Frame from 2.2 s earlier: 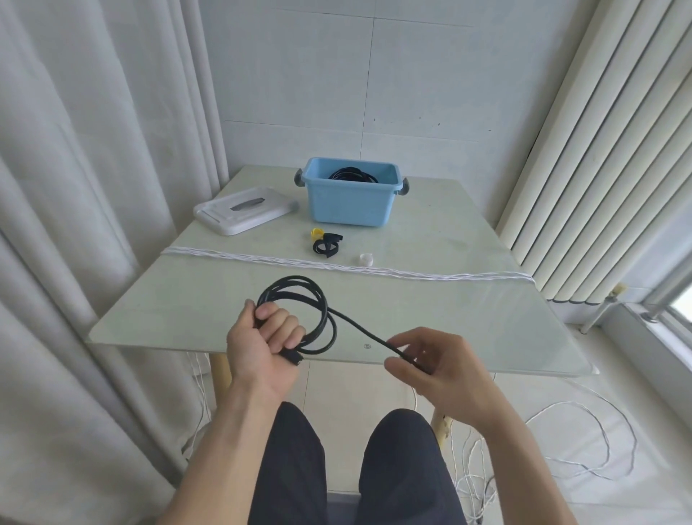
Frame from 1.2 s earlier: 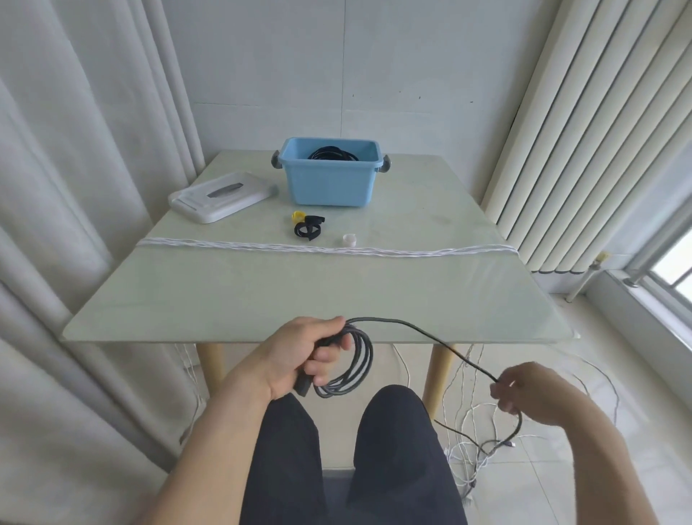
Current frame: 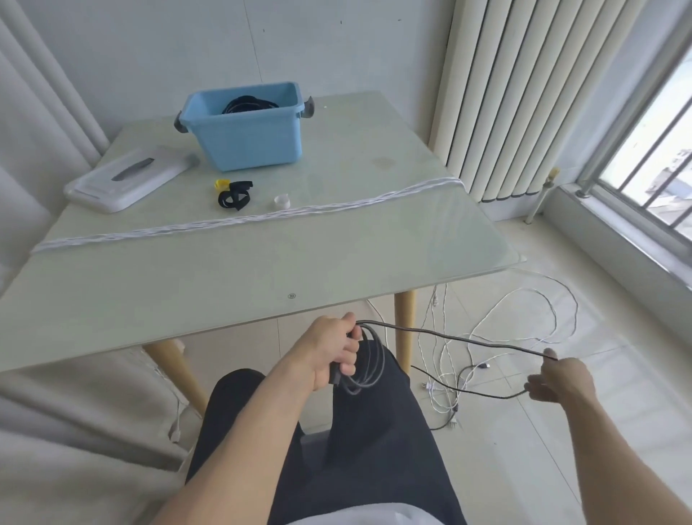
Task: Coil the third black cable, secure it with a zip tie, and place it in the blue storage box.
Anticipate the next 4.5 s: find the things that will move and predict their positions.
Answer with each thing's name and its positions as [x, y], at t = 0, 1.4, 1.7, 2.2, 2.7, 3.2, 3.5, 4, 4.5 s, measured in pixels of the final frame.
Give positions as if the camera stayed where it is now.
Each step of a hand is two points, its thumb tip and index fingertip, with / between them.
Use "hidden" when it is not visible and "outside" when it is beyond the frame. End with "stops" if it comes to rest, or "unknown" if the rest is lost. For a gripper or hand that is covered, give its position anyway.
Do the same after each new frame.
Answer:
black USB cable: [359, 357] [361, 346] [278, 361] [180, 410] [299, 387] [332, 403] [338, 393] [342, 379] [327, 377]
left hand: [353, 316]/[354, 334] [340, 327]/[341, 333] [260, 370]/[255, 361] [204, 385]/[211, 377] [315, 371]/[321, 374] [314, 345]/[327, 390] [331, 357]/[329, 382] [324, 351]/[337, 368] [332, 361]/[349, 357]
right hand: [552, 352]/[539, 380] [516, 412]/[502, 414] [426, 393]/[444, 404] [409, 414]/[417, 436] [409, 359]/[394, 389] [418, 321]/[421, 342] [355, 350]/[344, 348] [357, 316]/[353, 335] [346, 342]/[361, 355]

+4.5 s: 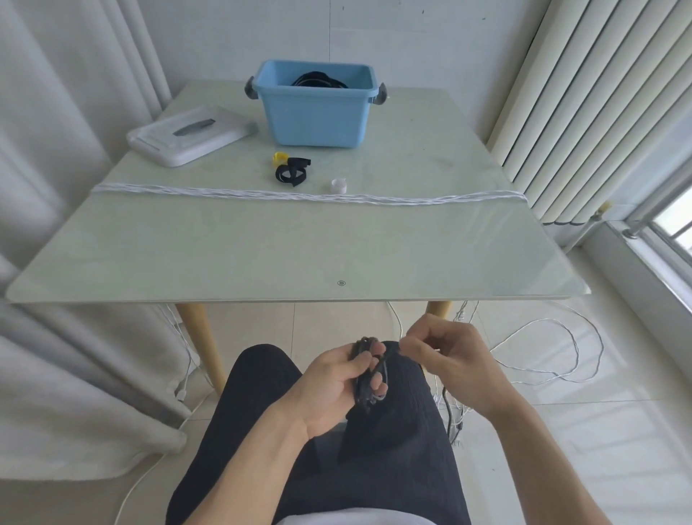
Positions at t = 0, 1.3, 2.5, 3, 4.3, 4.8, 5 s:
black USB cable: [368, 371] [383, 378] [376, 348] [368, 352] [339, 371] [364, 400] [356, 383]
left hand: [373, 356]/[390, 355] [366, 346]/[369, 366] [361, 319]/[375, 333] [347, 309]/[346, 335] [349, 346]/[356, 369] [366, 343]/[354, 392] [346, 330]/[325, 370]
right hand: [397, 341]/[410, 357] [398, 330]/[385, 356] [395, 306]/[389, 328] [382, 299]/[379, 332] [354, 377]/[358, 374] [353, 365]/[368, 353] [379, 333]/[366, 385]

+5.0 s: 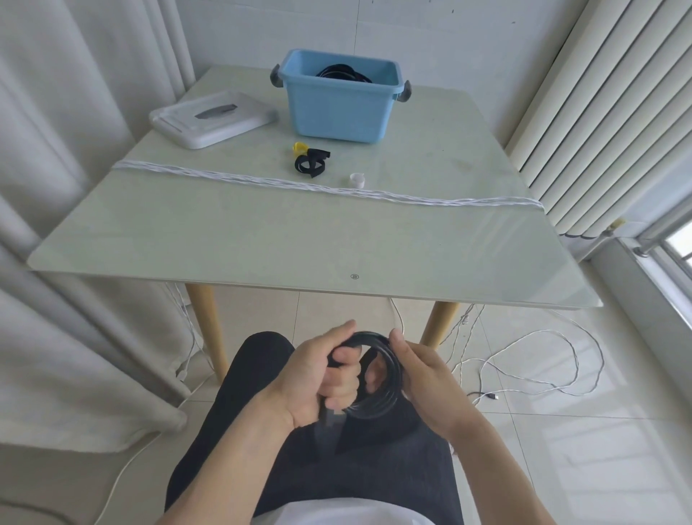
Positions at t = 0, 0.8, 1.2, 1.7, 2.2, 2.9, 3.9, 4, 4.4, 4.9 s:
black USB cable: [364, 375] [328, 343] [281, 323] [349, 361] [361, 379] [359, 197] [324, 159] [312, 151] [290, 133] [331, 154]
left hand: [358, 322]/[336, 360] [301, 320]/[293, 343] [250, 333]/[255, 334] [368, 355]/[365, 375] [362, 332]/[341, 360] [334, 166]/[336, 181] [295, 137]/[300, 155] [279, 135]/[289, 149] [304, 118]/[309, 137] [357, 159]/[340, 176]
right hand: [390, 327]/[373, 378] [372, 345]/[359, 340] [393, 369]/[395, 385] [365, 397]/[366, 408] [375, 349]/[372, 365] [385, 163]/[370, 196] [355, 161]/[348, 174] [351, 169]/[349, 177] [329, 193]/[317, 192] [346, 200]/[356, 190]

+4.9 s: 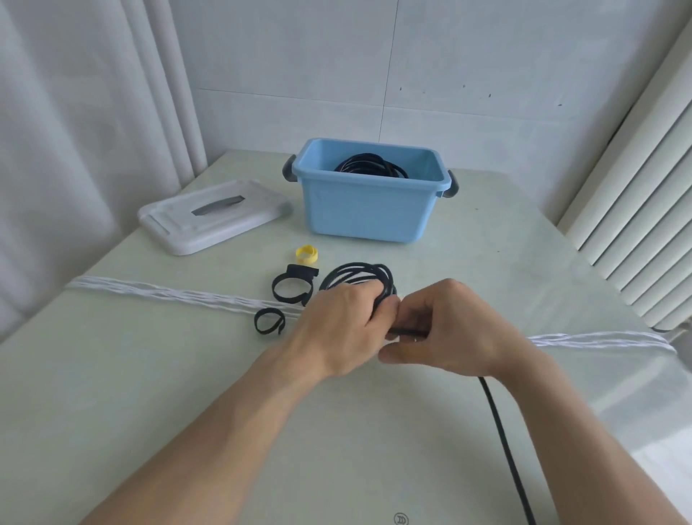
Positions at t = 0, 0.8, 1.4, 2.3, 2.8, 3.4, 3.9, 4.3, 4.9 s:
black USB cable: [358, 284] [356, 278] [324, 260] [392, 310] [313, 253] [348, 255] [403, 313] [398, 322] [419, 336]
left hand: [397, 290]/[371, 315] [329, 233]/[321, 269] [347, 234]/[357, 260] [386, 265]/[353, 303] [270, 222]/[296, 243] [399, 266]/[384, 270] [412, 281]/[383, 325] [395, 256]/[381, 316] [413, 284]/[449, 324]
right hand: [382, 354]/[398, 344] [416, 273]/[405, 288] [358, 338]/[346, 340] [416, 266]/[413, 283] [390, 303]/[361, 309] [400, 337]/[402, 354] [386, 316]/[422, 293] [412, 254]/[392, 307] [419, 258]/[418, 319]

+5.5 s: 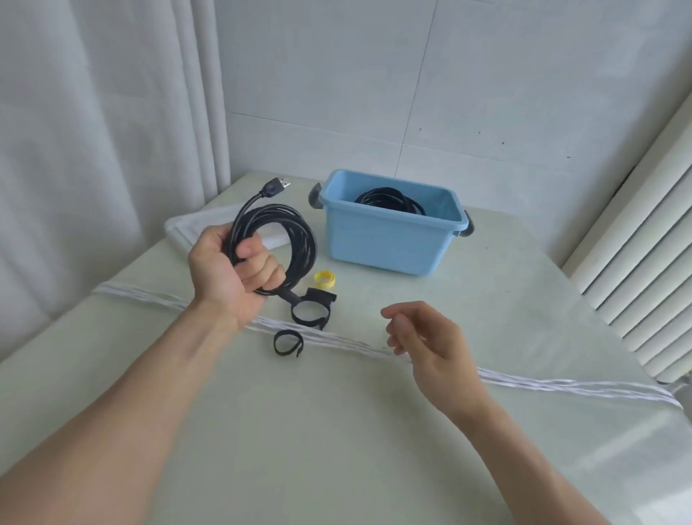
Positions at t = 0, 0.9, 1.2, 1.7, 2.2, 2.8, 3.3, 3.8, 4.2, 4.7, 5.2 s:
black USB cable: [272, 248] [264, 250] [273, 253] [252, 243] [326, 263] [383, 295] [365, 282] [379, 294] [388, 296] [386, 295] [403, 313]
small black strap loop: [288, 343] [362, 291] [364, 294] [367, 300] [367, 300] hidden hidden hidden hidden hidden hidden
wide black cable tie strap: [321, 296] [321, 296] [321, 296] [349, 246] [400, 291] [435, 321] [426, 311] [415, 342] [425, 342] [420, 351] [425, 348]
left hand: [246, 234]/[242, 255] [238, 237]/[242, 256] [247, 240]/[253, 261] [232, 228]/[248, 252] [345, 246]/[314, 285] [356, 249]/[364, 289] [396, 281]/[399, 305] [408, 290]/[403, 294] [428, 308]/[414, 305] [416, 325]/[393, 328] [411, 341]/[414, 296]
right hand: [397, 317]/[382, 320] [363, 293]/[371, 290] [357, 287]/[367, 270] [354, 244]/[348, 252] [402, 277]/[398, 318] [412, 291]/[415, 307] [425, 298]/[423, 308] [393, 309]/[394, 328] [414, 331]/[422, 330] [386, 309]/[381, 320] [410, 310]/[385, 317]

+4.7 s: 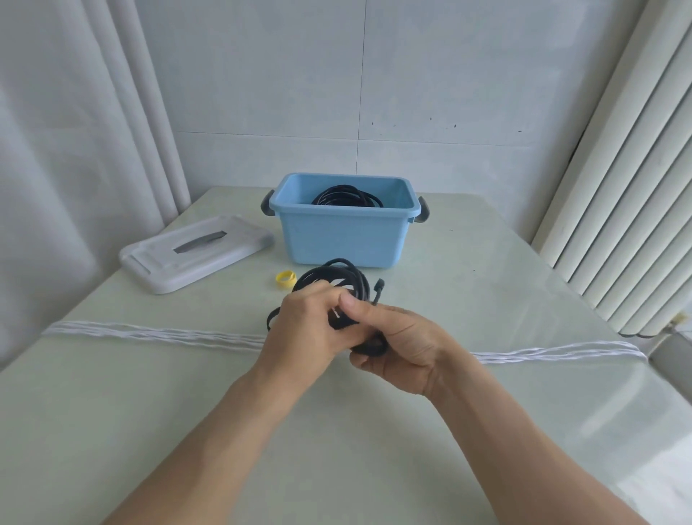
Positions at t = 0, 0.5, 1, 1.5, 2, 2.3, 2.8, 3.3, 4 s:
black USB cable: [333, 292] [358, 307] [342, 290] [355, 297] [350, 313] [347, 307] [350, 307] [351, 328] [340, 332]
wide black cable tie strap: [371, 343] [381, 339] [372, 309] [363, 294] [360, 314] [368, 333] [382, 311] [385, 306] [330, 284]
left hand: [369, 318]/[345, 323] [369, 334]/[368, 289] [360, 299]/[369, 264] [354, 287]/[363, 267] [346, 290]/[354, 275] [348, 292]/[349, 271] [351, 291]/[348, 252] [360, 306]/[367, 314] [348, 289]/[355, 308]
right hand: [331, 306]/[331, 318] [361, 303]/[341, 314] [365, 291]/[356, 299] [363, 280]/[355, 303] [360, 297]/[361, 327] [365, 303]/[372, 330] [373, 293]/[383, 321] [371, 281]/[366, 310] [376, 301]/[360, 275]

